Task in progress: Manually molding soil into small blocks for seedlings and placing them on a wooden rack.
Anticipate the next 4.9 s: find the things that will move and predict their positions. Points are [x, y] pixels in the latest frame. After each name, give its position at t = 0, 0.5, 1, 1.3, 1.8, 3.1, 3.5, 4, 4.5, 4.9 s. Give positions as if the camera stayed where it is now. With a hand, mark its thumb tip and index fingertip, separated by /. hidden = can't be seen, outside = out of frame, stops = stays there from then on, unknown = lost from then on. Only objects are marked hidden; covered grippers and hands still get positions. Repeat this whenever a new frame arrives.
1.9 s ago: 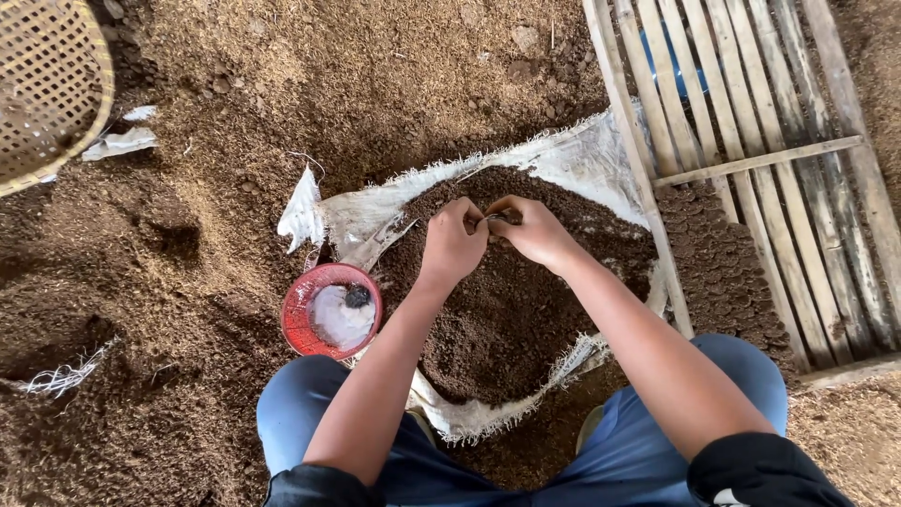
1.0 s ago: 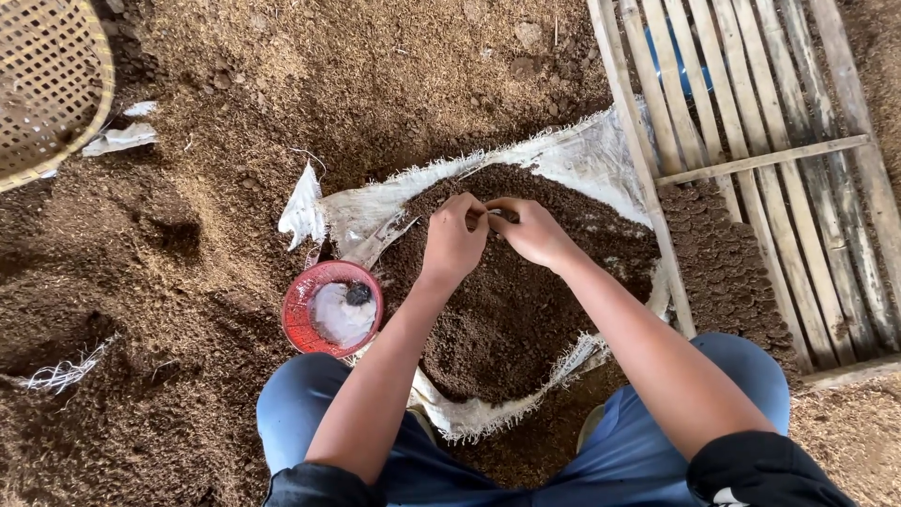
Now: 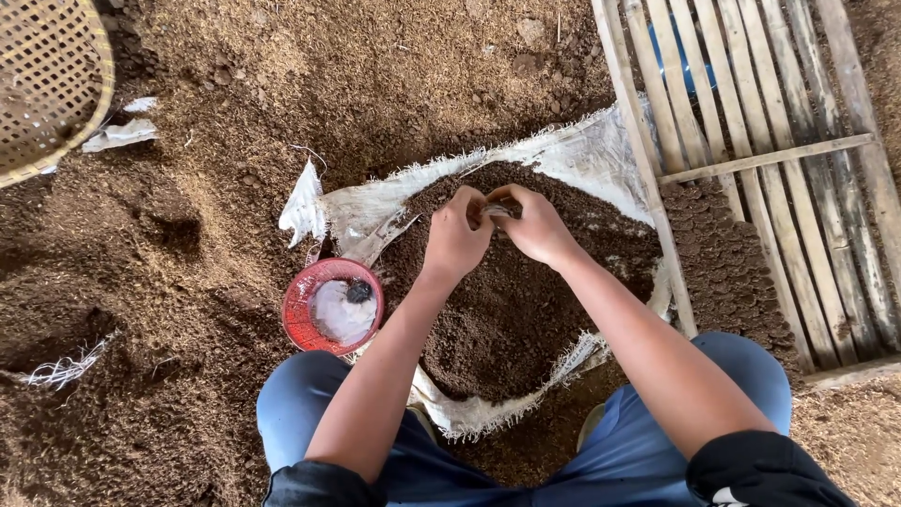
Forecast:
small clear plastic seedling bag: [490, 211] [485, 209] [481, 210] [482, 208] [483, 208] [476, 211] [482, 212] [482, 207] [478, 194] [475, 192]
left hand: [482, 217]/[483, 211] [480, 216]/[481, 217] [479, 210]/[479, 214] [477, 211]/[476, 213] [477, 210]/[476, 213] [489, 217]/[482, 195] [492, 220]/[483, 196] [498, 220]/[483, 196] [494, 211]/[477, 183] [488, 207]/[471, 180]
right hand: [490, 213]/[491, 202] [493, 207]/[482, 200] [492, 210]/[483, 203] [493, 206]/[491, 198] [493, 206]/[490, 201] [489, 206]/[491, 201] [503, 194]/[510, 189] [499, 235]/[495, 230] [450, 240]/[445, 244] [442, 272]/[439, 267]

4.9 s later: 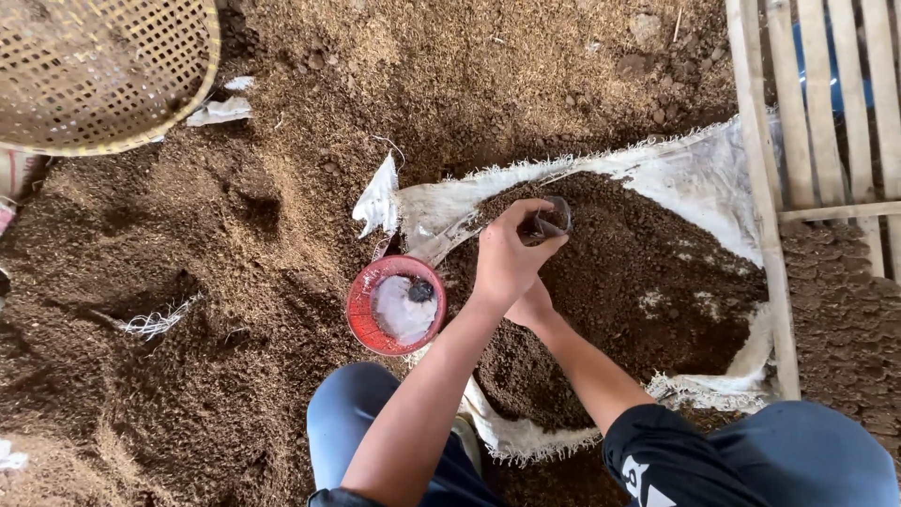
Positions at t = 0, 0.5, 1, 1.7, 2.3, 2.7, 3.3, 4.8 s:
small clear plastic seedling bag: [549, 218] [549, 231] [568, 254] [569, 256] [570, 256] [568, 253] [547, 243] [551, 232]
left hand: [562, 237]/[547, 204] [560, 246]/[554, 217] [581, 267]/[582, 242] [582, 272]/[581, 242] [580, 272]/[581, 242] [579, 271]/[579, 241] [564, 248]/[552, 222] [569, 236]/[547, 210]
right hand: [503, 285]/[500, 279] [572, 212]/[560, 233] [693, 134]/[648, 171] [675, 135]/[634, 171] [688, 131]/[644, 175] [702, 127]/[658, 178] [567, 240]/[574, 229] [573, 194]/[573, 197]

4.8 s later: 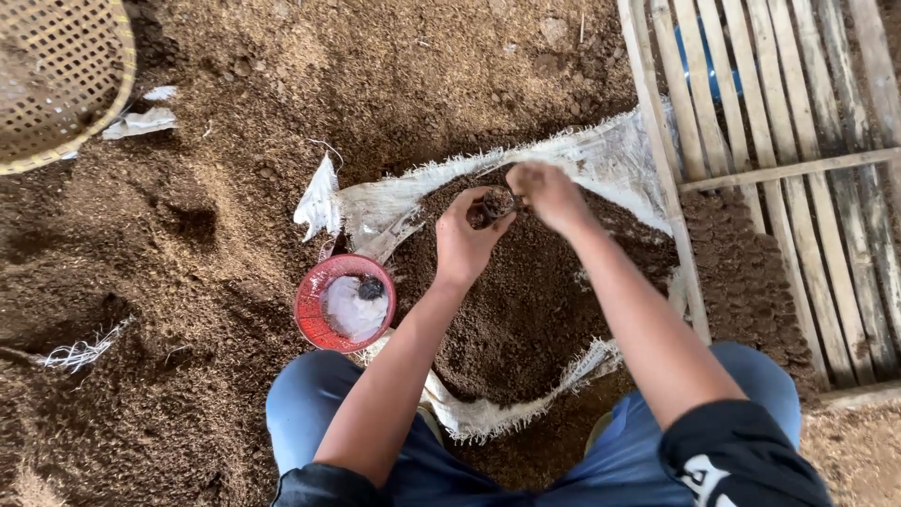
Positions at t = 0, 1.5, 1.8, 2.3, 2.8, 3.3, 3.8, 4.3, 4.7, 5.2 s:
small clear plastic seedling bag: [491, 210] [513, 227] [506, 220] [503, 215] [502, 215] [500, 213] [496, 212] [497, 211] [496, 214] [491, 208]
left hand: [508, 211]/[486, 190] [533, 238]/[527, 207] [519, 228]/[509, 199] [514, 222]/[504, 193] [519, 221]/[503, 193] [515, 218]/[500, 193] [510, 218]/[494, 192] [514, 218]/[499, 191] [514, 217]/[497, 188] [506, 211]/[490, 186]
right hand: [507, 174]/[507, 178] [590, 108]/[566, 151] [523, 163]/[525, 189] [524, 197]/[526, 189] [518, 215]/[523, 195] [529, 201]/[530, 187] [521, 208]/[519, 195] [521, 193]/[522, 179] [512, 203]/[518, 193] [501, 180]/[499, 188]

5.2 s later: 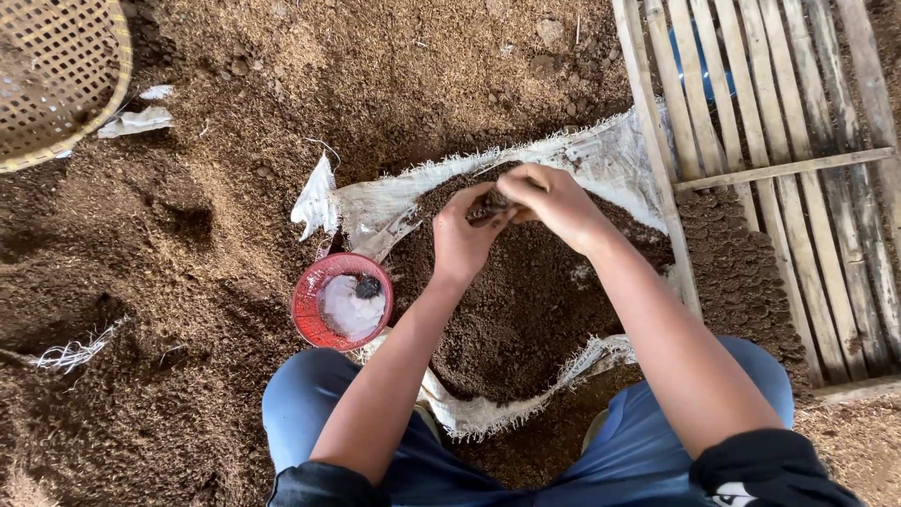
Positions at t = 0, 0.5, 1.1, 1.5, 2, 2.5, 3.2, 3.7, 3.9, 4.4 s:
small clear plastic seedling bag: [490, 207] [481, 199] [503, 213] [513, 229] [513, 226] [507, 224] [499, 212] [498, 210] [500, 212] [516, 193]
left hand: [505, 210]/[489, 185] [499, 203]/[478, 182] [524, 225]/[506, 196] [532, 241]/[523, 212] [532, 238]/[522, 206] [523, 231]/[520, 203] [523, 219]/[507, 186] [514, 217]/[504, 188] [514, 213]/[498, 188] [500, 227]/[501, 166]
right hand: [500, 179]/[498, 187] [505, 289]/[525, 276] [574, 152]/[558, 175] [589, 116]/[568, 146] [600, 105]/[575, 147] [564, 132]/[551, 160] [504, 198]/[516, 181] [499, 207]/[515, 185] [508, 183]/[513, 186] [515, 178]/[517, 177]

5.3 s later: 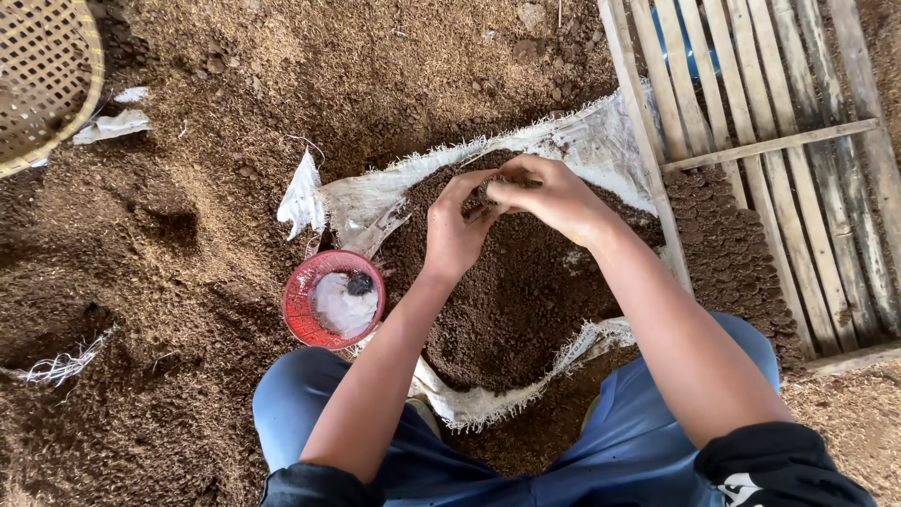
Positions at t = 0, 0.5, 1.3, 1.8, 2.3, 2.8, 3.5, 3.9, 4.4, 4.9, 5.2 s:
small clear plastic seedling bag: [486, 199] [485, 203] [488, 192] [551, 194] [711, 187] [765, 194] [735, 201] [730, 205] [726, 203] [721, 203] [719, 202]
left hand: [499, 200]/[492, 168] [504, 204]/[497, 172] [501, 199]/[488, 170] [554, 220]/[522, 164] [519, 251]/[522, 210] [484, 280]/[490, 235] [484, 280]/[490, 242] [485, 282]/[490, 245] [485, 284]/[487, 248] stops
right hand: [485, 184]/[494, 180] [491, 179]/[497, 183] [510, 174]/[495, 171] [536, 215]/[543, 169] [685, 208]/[698, 170] [753, 207]/[765, 185] [733, 218]/[731, 197] [739, 197]/[729, 202] [731, 198]/[718, 203] stops

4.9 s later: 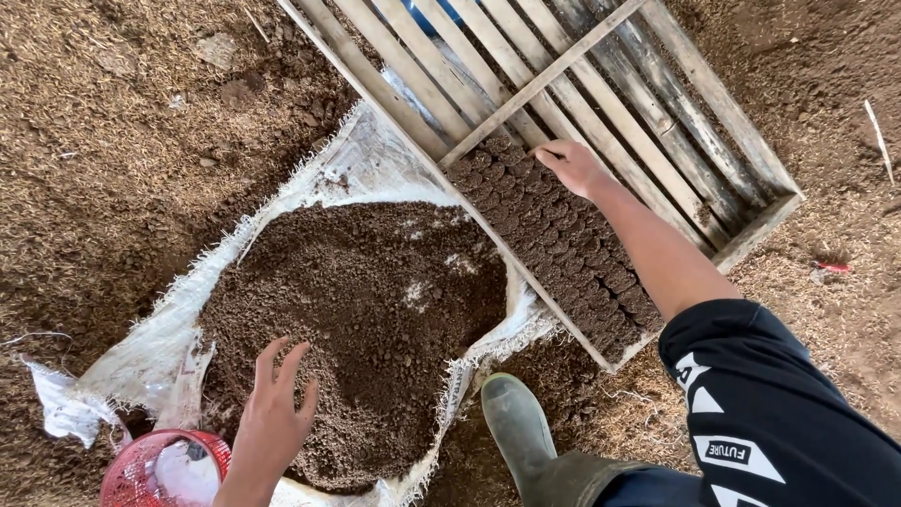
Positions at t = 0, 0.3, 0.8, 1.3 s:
left hand: [317, 383]/[305, 343] [317, 384]/[303, 347] [318, 384]/[305, 348] [306, 367]/[284, 378]
right hand: [537, 153]/[532, 156] [535, 152]/[533, 154] [539, 154]/[535, 157] [524, 105]/[533, 120]

